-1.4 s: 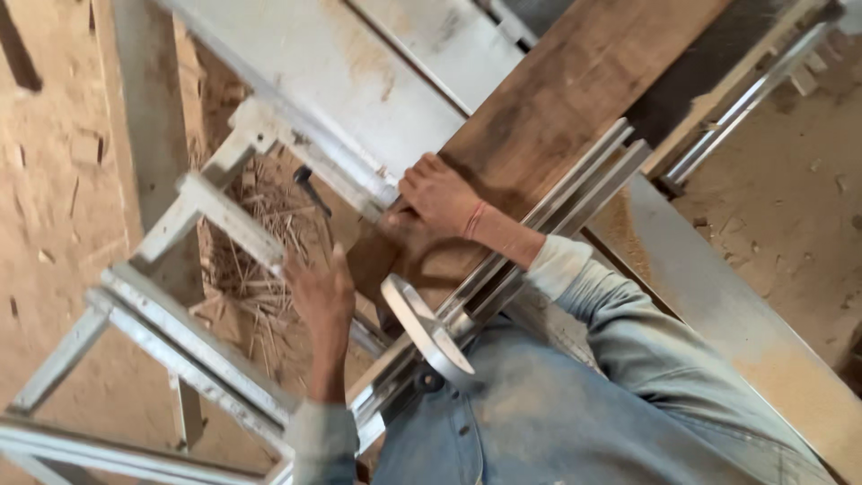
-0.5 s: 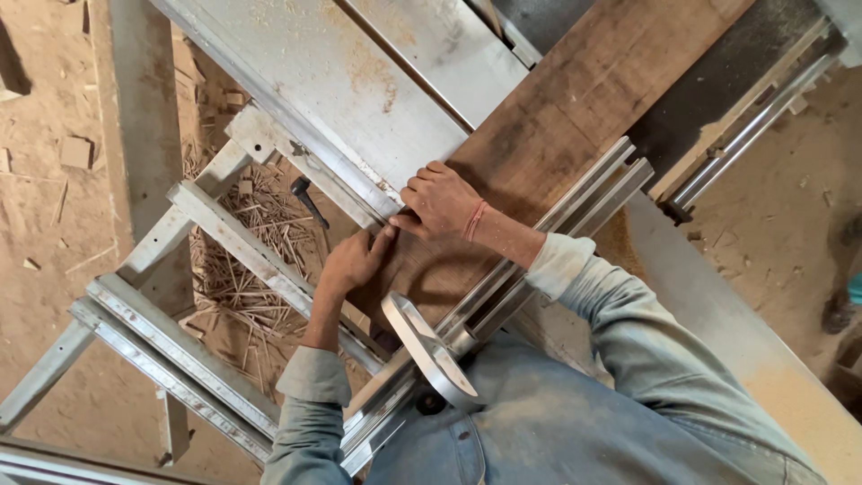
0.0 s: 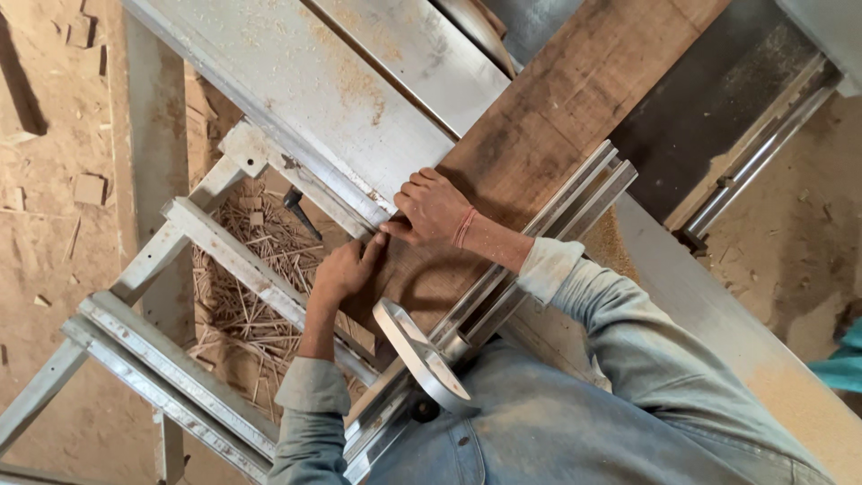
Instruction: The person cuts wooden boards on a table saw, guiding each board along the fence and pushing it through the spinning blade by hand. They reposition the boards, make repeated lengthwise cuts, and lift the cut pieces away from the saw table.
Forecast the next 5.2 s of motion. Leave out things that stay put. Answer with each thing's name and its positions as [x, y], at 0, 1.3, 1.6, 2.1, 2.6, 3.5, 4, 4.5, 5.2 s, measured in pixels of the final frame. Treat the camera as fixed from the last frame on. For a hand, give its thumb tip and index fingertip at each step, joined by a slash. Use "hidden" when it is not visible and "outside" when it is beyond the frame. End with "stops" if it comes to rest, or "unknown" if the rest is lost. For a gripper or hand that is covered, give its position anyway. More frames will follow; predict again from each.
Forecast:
wide brown wooden board: [505, 164] [504, 172] [501, 172] [498, 170] [481, 181] [325, 261] [626, 233] [603, 297] [548, 286]
metal sliding saw table with crosscut fence: [498, 286] [498, 282] [496, 281] [494, 279] [479, 271] [524, 319] stops
left hand: [380, 238]/[364, 254] [380, 238]/[361, 260] [380, 238]/[362, 256] [378, 236]/[360, 256] [376, 224]/[360, 239] [247, 295]/[177, 270] [498, 333]/[418, 291] [437, 368]/[430, 356] [423, 346]/[395, 321]
right hand: [384, 231]/[410, 206] [384, 231]/[414, 210] [382, 231]/[415, 210] [382, 229]/[410, 207] [376, 221]/[404, 201] [321, 283]/[315, 242] [644, 289]/[676, 255] [705, 282]/[680, 259] [723, 286]/[718, 269]

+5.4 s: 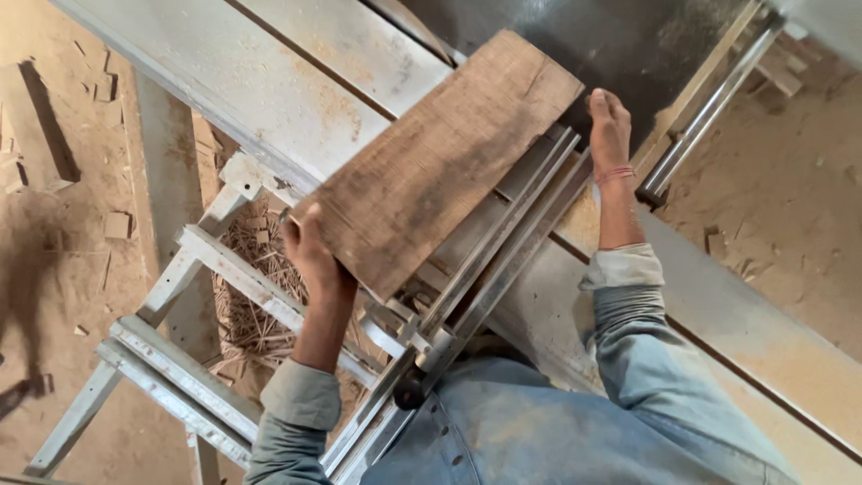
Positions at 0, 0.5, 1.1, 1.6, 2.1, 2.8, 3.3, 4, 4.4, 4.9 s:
wide brown wooden board: [438, 164] [472, 167] [475, 166] [479, 180] [492, 177] [490, 182] stops
metal sliding saw table with crosscut fence: [482, 269] [482, 269] [482, 269] [482, 269] [482, 269] [482, 269] [508, 286] stops
left hand: [321, 218]/[315, 208] [346, 220]/[353, 228] [358, 230]/[360, 239] [381, 240]/[365, 254] [395, 244]/[371, 254] [440, 219]/[404, 204] [434, 229]/[409, 208] stops
right hand: [599, 86]/[592, 80] [625, 38]/[590, 52] [645, 40]/[591, 55] [652, 47]/[593, 70] [655, 55]/[596, 70] [477, 242]/[474, 239] [400, 211]/[420, 192] stops

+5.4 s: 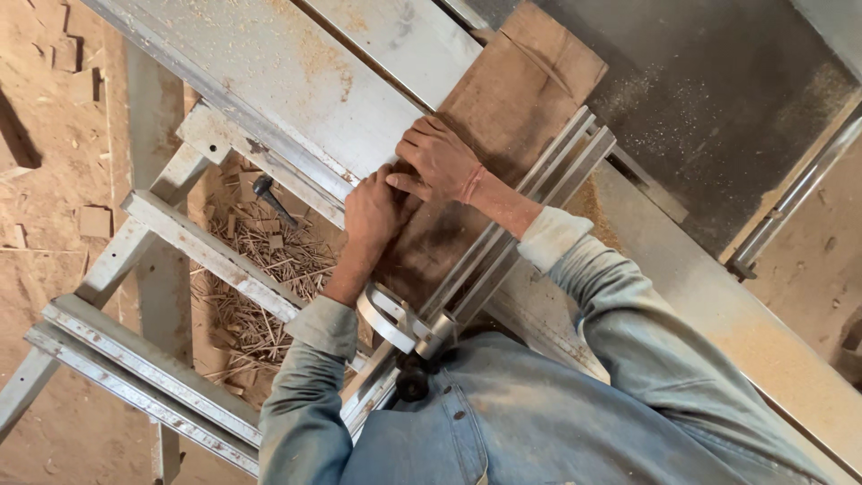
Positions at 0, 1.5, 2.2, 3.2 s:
wide brown wooden board: [474, 164] [574, 253] [572, 345] [387, 211]
metal sliding saw table with crosscut fence: [485, 256] [580, 337] [600, 349] [600, 349]
left hand: [419, 195]/[391, 171] [462, 317]/[453, 310] [489, 444]/[477, 423] [388, 313]/[403, 297]
right hand: [386, 182]/[409, 158] [469, 326]/[487, 298] [505, 389]/[521, 367] [447, 305]/[432, 287]

